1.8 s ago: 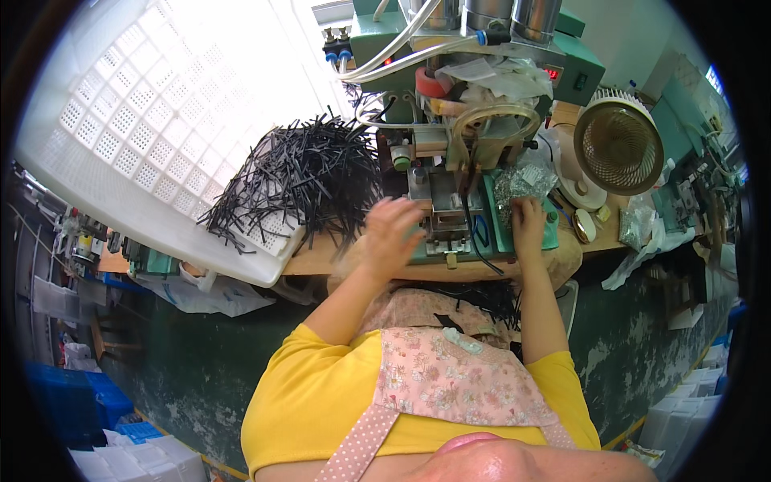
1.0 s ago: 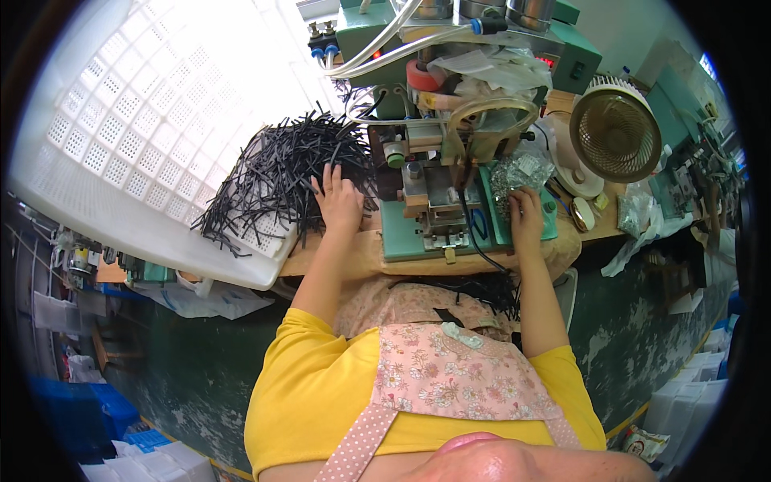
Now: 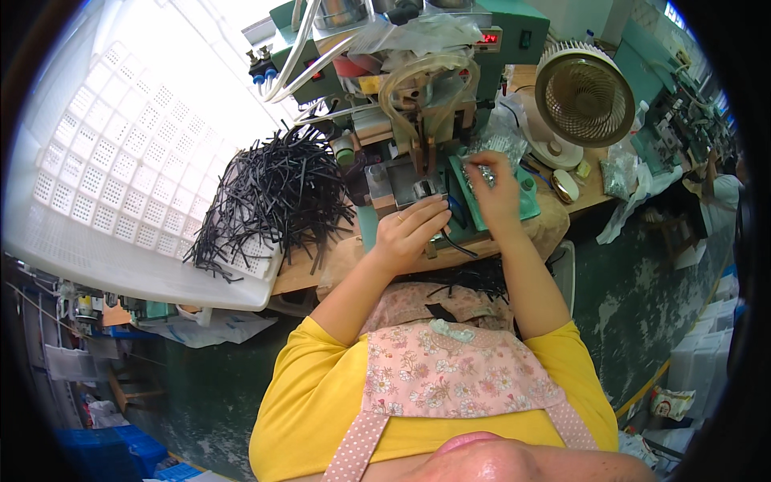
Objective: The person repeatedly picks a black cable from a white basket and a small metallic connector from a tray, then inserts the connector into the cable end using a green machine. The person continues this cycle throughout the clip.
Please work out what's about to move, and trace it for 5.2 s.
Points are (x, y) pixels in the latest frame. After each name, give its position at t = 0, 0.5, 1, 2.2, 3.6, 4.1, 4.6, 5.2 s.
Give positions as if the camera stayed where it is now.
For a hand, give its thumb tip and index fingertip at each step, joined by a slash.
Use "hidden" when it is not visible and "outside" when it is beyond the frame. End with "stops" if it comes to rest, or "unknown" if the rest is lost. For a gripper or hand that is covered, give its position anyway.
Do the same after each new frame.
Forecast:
black cable: (453, 245) (456, 239) (449, 224) hidden hidden hidden hidden hidden
black cable: hidden hidden hidden (346, 156) (452, 240) (452, 239) (443, 227) (443, 227)
left hand: (441, 225)/(448, 211) (441, 224)/(446, 212) (305, 183)/(296, 180) (350, 165)/(351, 150) (440, 226)/(448, 211) (438, 225)/(447, 211) (334, 211)/(325, 204) (313, 205)/(315, 202)
right hand: (470, 171)/(476, 161) (498, 189)/(497, 180) (489, 182)/(490, 173) (432, 181)/(436, 170) (462, 172)/(476, 164) (509, 196)/(508, 185) (492, 184)/(489, 176) (487, 187)/(489, 182)

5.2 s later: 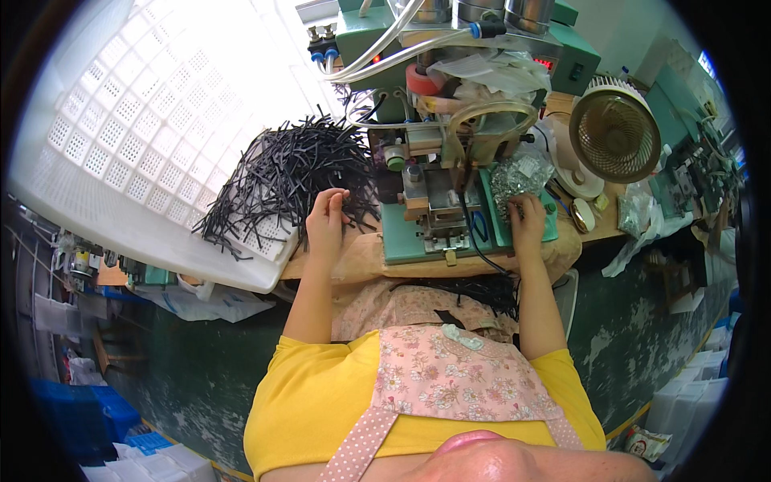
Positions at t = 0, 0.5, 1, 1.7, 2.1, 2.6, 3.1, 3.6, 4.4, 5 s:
black cable: hidden (381, 195) (475, 253) (473, 237) (473, 237) (473, 237) hidden hidden hidden hidden
black cable: hidden hidden hidden hidden hidden (328, 181) (482, 267) (493, 253) (476, 246) (476, 246)
left hand: (339, 195)/(341, 192) (379, 192)/(381, 180) (468, 236)/(477, 225) (426, 229)/(429, 215) (366, 214)/(378, 203) (336, 183)/(336, 179) (445, 215)/(465, 231) (465, 208)/(480, 216) (367, 193)/(365, 192) (355, 181)/(351, 178)
right hand: (511, 205)/(513, 199) (464, 191)/(473, 182) (530, 190)/(535, 183) (516, 201)/(516, 192) (512, 203)/(513, 196) (496, 200)/(497, 193) (459, 189)/(469, 180) (534, 214)/(537, 202) (515, 199)/(518, 193) (506, 200)/(507, 195)

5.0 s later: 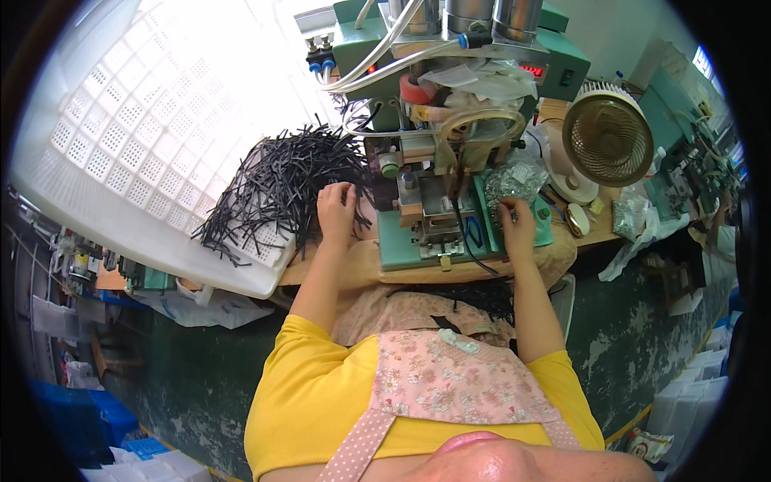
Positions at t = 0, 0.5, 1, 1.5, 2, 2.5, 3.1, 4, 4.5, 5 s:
black cable: hidden (382, 205) (466, 257) (465, 242) (465, 242) (465, 242) hidden hidden hidden hidden
black cable: hidden hidden hidden hidden hidden hidden (464, 260) (464, 242) stops
left hand: (352, 189)/(348, 186) (390, 202)/(392, 191) (462, 243)/(469, 233) (430, 241)/(434, 227) (365, 204)/(354, 203) (340, 187)/(335, 192) (458, 241)/(469, 230) (419, 242)/(425, 230) (335, 223)/(329, 226) (344, 216)/(337, 222)
right hand: (501, 206)/(501, 201) (456, 197)/(465, 190) (535, 215)/(535, 205) (515, 212)/(514, 203) (507, 209)/(509, 204) (487, 203)/(489, 196) (463, 195)/(472, 188) (503, 203)/(503, 196) (510, 205)/(509, 198) (488, 199)/(489, 192)

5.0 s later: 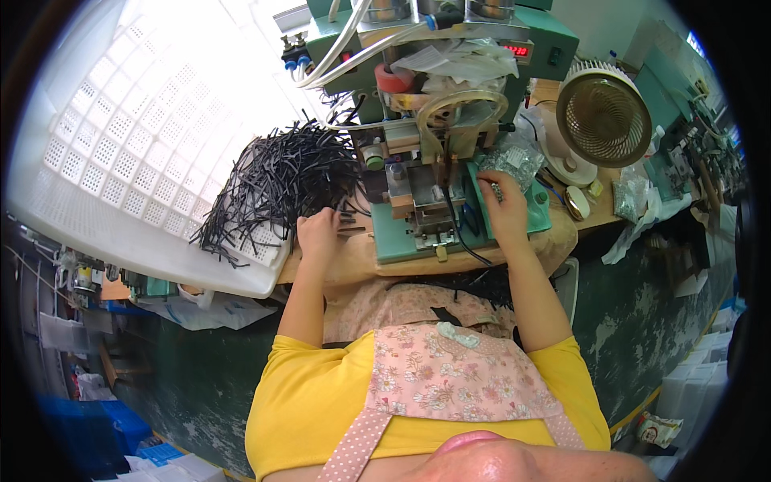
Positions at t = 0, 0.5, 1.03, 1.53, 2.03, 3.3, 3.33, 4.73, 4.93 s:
black cable: hidden (338, 183) (463, 248) (472, 241) (459, 232) hidden hidden hidden hidden
left hand: (339, 211)/(332, 218) (344, 186)/(336, 172) (448, 227)/(454, 215) (444, 231)/(447, 217) (339, 234)/(336, 225) (454, 230)/(464, 218) (454, 229)/(464, 218) (328, 195)/(327, 188) (327, 191)/(323, 178)
right hand: (482, 186)/(482, 178) (447, 184)/(457, 174) (518, 182)/(523, 173) (504, 198)/(503, 191) (503, 191)/(504, 187) (463, 181)/(472, 173) (475, 181)/(484, 173) (502, 194)/(502, 187) (496, 194)/(497, 187)

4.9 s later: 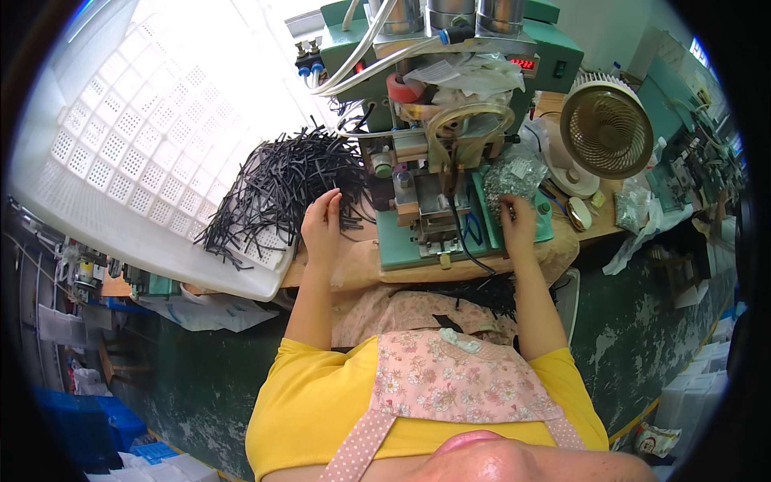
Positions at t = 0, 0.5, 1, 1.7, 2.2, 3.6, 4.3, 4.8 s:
black cable: hidden (344, 199) (468, 255) (464, 240) (464, 240) hidden hidden hidden
left hand: (334, 197)/(330, 184) (357, 199)/(362, 187) (456, 238)/(468, 224) (383, 223)/(376, 206) (336, 209)/(329, 208) (457, 236)/(469, 222) (364, 207)/(360, 199) (331, 188)/(330, 185)
right hand: (500, 204)/(500, 197) (455, 195)/(462, 186) (521, 192)/(527, 185) (502, 205)/(503, 199) (506, 204)/(509, 199) (524, 206)/(530, 199) (513, 204)/(511, 201) (509, 205)/(510, 201)

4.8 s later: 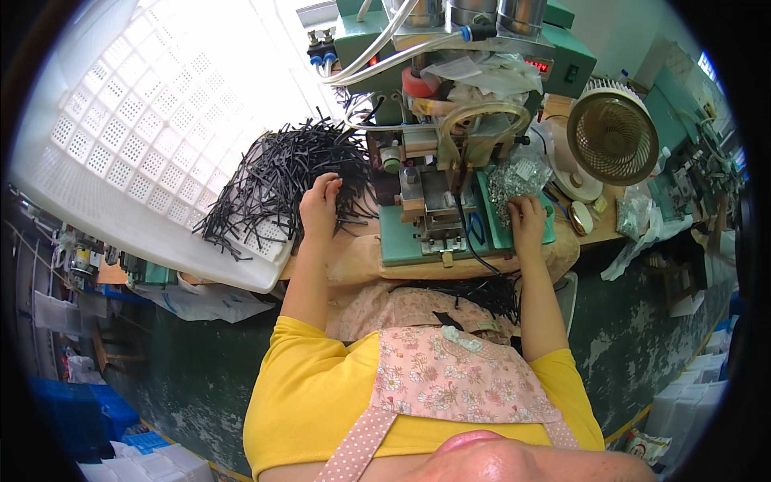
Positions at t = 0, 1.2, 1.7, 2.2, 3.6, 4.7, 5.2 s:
black cable: hidden (373, 167) (367, 174) (467, 258) (464, 240) hidden hidden
black cable: hidden hidden hidden hidden hidden (471, 254) (467, 236)
left hand: (335, 181)/(334, 178) (389, 168)/(397, 160) (396, 178)/(401, 169) (466, 237)/(472, 226) (332, 194)/(329, 191) (461, 237)/(473, 226) (412, 226)/(410, 207)
right hand: (512, 206)/(514, 202) (474, 189)/(478, 184) (455, 193)/(465, 185) (535, 210)/(539, 198) (508, 203)/(509, 197) (518, 213)/(519, 205) (511, 202)/(511, 197)

